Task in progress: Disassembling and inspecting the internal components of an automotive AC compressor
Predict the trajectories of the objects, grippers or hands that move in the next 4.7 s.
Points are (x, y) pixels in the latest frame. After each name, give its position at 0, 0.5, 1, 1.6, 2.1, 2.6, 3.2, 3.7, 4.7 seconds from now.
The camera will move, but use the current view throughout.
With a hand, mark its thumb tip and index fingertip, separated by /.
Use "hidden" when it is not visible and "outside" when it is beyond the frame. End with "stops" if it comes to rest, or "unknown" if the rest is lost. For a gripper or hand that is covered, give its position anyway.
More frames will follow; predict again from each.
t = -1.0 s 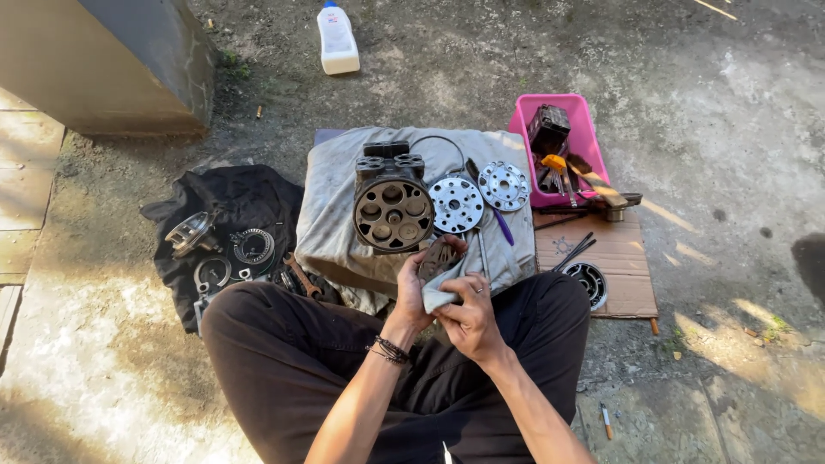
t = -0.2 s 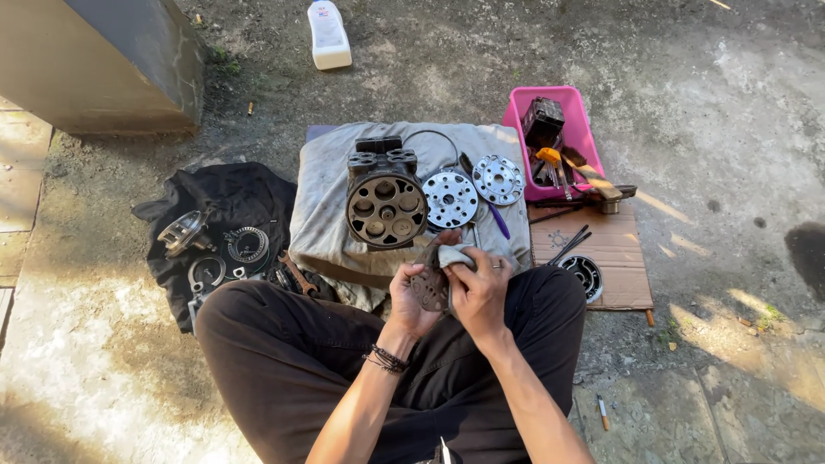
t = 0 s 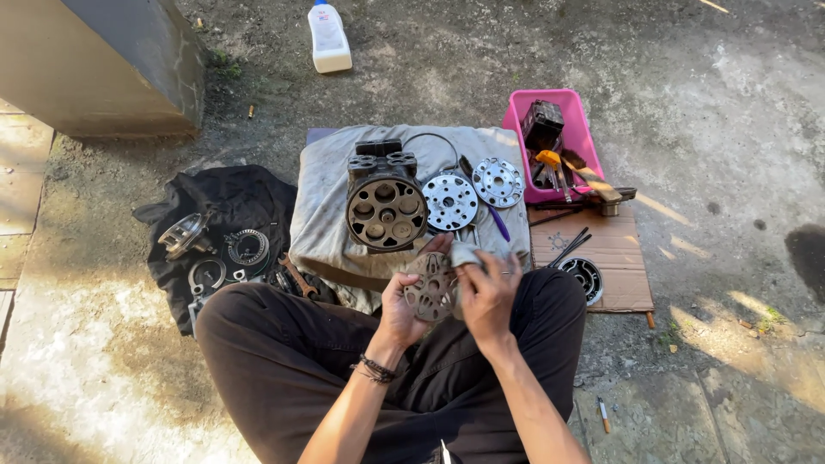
brown perforated round valve plate: (431, 286) (416, 283) (410, 300) (399, 293) (422, 287) (407, 268) (399, 207) stops
light grey cloth: (465, 256) (443, 288) (463, 287) (465, 276) hidden hidden (439, 280) stops
left hand: (417, 279)/(440, 235) (399, 282)/(417, 236) (394, 290)/(403, 255) (378, 281)/(384, 251) (371, 291)/(393, 271) (371, 269)/(374, 267) (364, 212)/(362, 215) (363, 214)/(359, 216) (366, 219)/(358, 221)
right hand: (456, 268)/(461, 272) (429, 318)/(430, 316) (463, 307)/(469, 301) (445, 309)/(459, 283) (460, 289)/(459, 285) (439, 266)/(440, 268) (436, 209)/(442, 206) stops

